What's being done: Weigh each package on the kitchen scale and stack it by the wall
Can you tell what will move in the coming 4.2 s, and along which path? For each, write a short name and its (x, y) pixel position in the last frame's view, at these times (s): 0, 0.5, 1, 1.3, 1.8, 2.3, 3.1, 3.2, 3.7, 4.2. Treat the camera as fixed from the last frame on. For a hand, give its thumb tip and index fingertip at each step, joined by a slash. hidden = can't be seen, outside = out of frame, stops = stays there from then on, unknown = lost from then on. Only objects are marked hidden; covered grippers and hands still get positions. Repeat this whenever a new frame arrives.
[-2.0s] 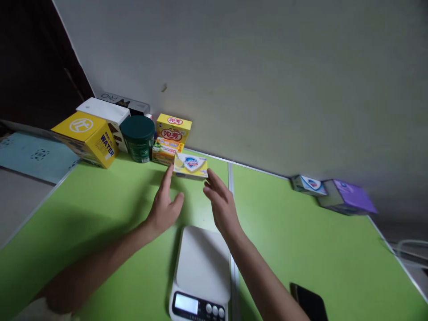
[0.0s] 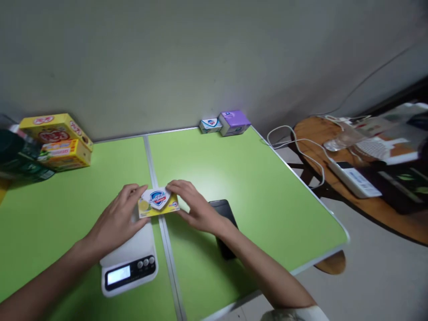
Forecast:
yellow and white Safeguard soap box: (158, 202) (216, 125) (215, 117) (215, 116) (213, 120) stops
orange laundry soap pack: (67, 154) (67, 154) (67, 154) (67, 154) (67, 154) (67, 154) (75, 158) (78, 159) (96, 170) (118, 217)
left hand: (144, 213)/(147, 189) (209, 137)/(209, 123) (210, 125)/(205, 112) (208, 127)/(205, 120) (209, 127)/(205, 120) (177, 160)/(179, 151) (73, 180)/(67, 160) (74, 180)/(70, 161) (75, 187)/(63, 166) (87, 250)/(87, 211)
right hand: (174, 208)/(163, 190) (220, 137)/(227, 125) (215, 133)/(219, 120) (224, 133)/(237, 121) (222, 134)/(234, 125) (190, 152)/(187, 151) (84, 170)/(74, 158) (82, 168)/(72, 156) (95, 179)/(92, 161) (124, 238)/(108, 210)

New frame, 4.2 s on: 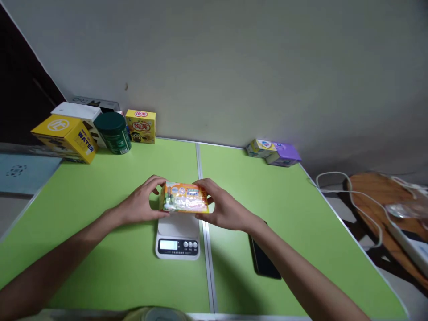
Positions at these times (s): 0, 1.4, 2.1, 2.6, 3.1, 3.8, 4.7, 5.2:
orange laundry soap pack: (185, 198) (177, 203) (267, 156) (270, 153) (264, 156) (284, 129) (280, 131) (276, 137)
left hand: (168, 212)/(169, 184) (179, 217)/(176, 196) (269, 166)/(265, 153) (265, 162)/(259, 152) (264, 166)/(255, 155) (276, 140)/(269, 131) (268, 141)/(264, 131) (247, 166)/(250, 161)
right hand: (197, 214)/(191, 188) (199, 225)/(196, 191) (277, 163)/(278, 157) (275, 159)/(284, 155) (273, 163)/(273, 157) (264, 161)/(264, 156) (274, 163)/(285, 150) (267, 166)/(261, 162)

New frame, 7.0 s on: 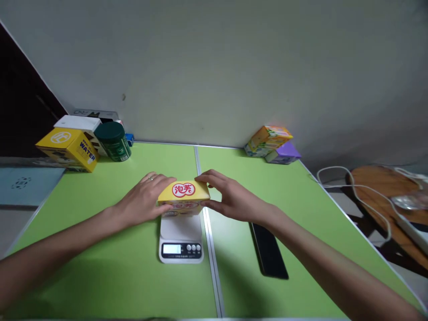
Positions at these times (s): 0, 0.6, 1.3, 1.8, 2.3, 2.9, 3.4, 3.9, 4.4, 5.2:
yellow puff snack box with red logo: (183, 196) (185, 204) (216, 188) (325, 187) (310, 170) (294, 155) (329, 151) (329, 141) (329, 141) (311, 138)
purple tissue pack: (284, 153) (284, 153) (284, 153) (284, 153) (284, 153) (286, 149) (314, 182) (301, 166) (292, 159) (291, 160)
left hand: (170, 205)/(178, 182) (165, 219)/(169, 181) (203, 202)/(194, 183) (288, 192)/(285, 179) (275, 180)/(270, 170) (258, 169)/(250, 161) (291, 163)/(285, 156) (274, 166)/(279, 155) (274, 165)/(281, 157) (288, 174)/(305, 165)
right hand: (201, 200)/(191, 184) (216, 217)/(208, 184) (229, 205)/(222, 186) (302, 201)/(298, 196) (297, 183)/(292, 177) (281, 154)/(303, 148) (310, 187)/(338, 184) (296, 170)/(318, 166) (287, 164)/(308, 157) (309, 142)/(314, 130)

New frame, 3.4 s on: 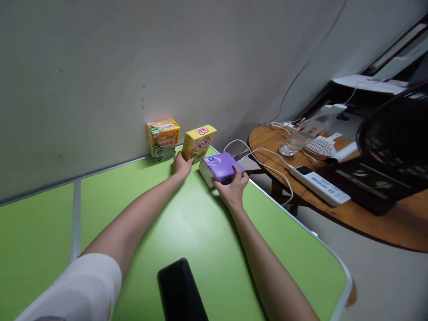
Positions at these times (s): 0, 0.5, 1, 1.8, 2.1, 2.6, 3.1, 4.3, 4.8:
yellow puff snack box with red logo: (199, 143) (189, 132) (189, 132) (188, 130) stops
purple tissue pack: (220, 169) (206, 156) (198, 152) (195, 154) (201, 153) (198, 151) (197, 149) (192, 153) (192, 153)
left hand: (192, 160)/(186, 154) (180, 168)/(180, 154) (180, 168)/(183, 156) (195, 172)/(203, 158) (200, 171)/(201, 158) (192, 163)/(193, 152) (192, 163)/(192, 150) (124, 235)/(134, 219) outside
right hand: (215, 179)/(233, 166) (199, 165)/(214, 152) (192, 161)/(205, 146) (194, 133)/(193, 120) (186, 128)/(183, 120) (188, 127)/(185, 115) (205, 145)/(206, 149) (146, 212)/(147, 210) outside

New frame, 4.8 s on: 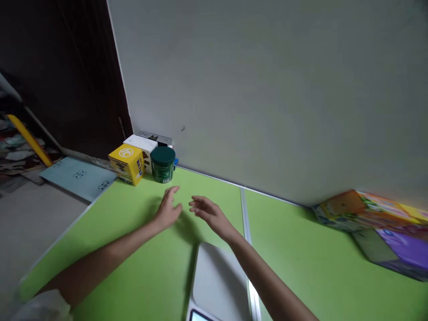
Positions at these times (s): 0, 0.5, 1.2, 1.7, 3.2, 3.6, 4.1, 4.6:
dark green lidded tub: (163, 164) (168, 166) (240, 272) (234, 273) outside outside outside outside
left hand: (179, 204)/(180, 187) (160, 182)/(156, 162) (194, 306)/(206, 259) (179, 284)/(185, 235) outside outside outside/(391, 294) outside/(379, 298)
right hand: (192, 208)/(190, 198) (161, 171)/(173, 156) (239, 316)/(256, 253) outside/(288, 269) outside outside outside outside

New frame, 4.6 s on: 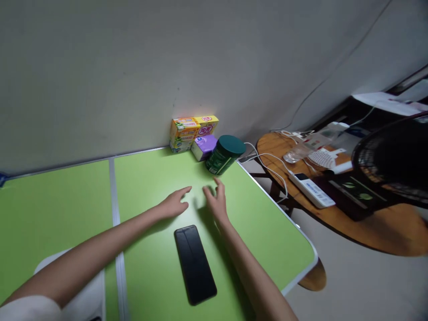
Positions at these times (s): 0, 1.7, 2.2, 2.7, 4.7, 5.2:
yellow WATER carton: hidden outside outside (35, 282) (193, 144) (194, 142)
left hand: (185, 205)/(191, 187) outside outside outside (189, 162)/(179, 145) (189, 160)/(179, 149)
right hand: (205, 185)/(212, 176) outside outside/(0, 287) outside/(81, 274) (190, 162)/(204, 155) (190, 165)/(202, 153)

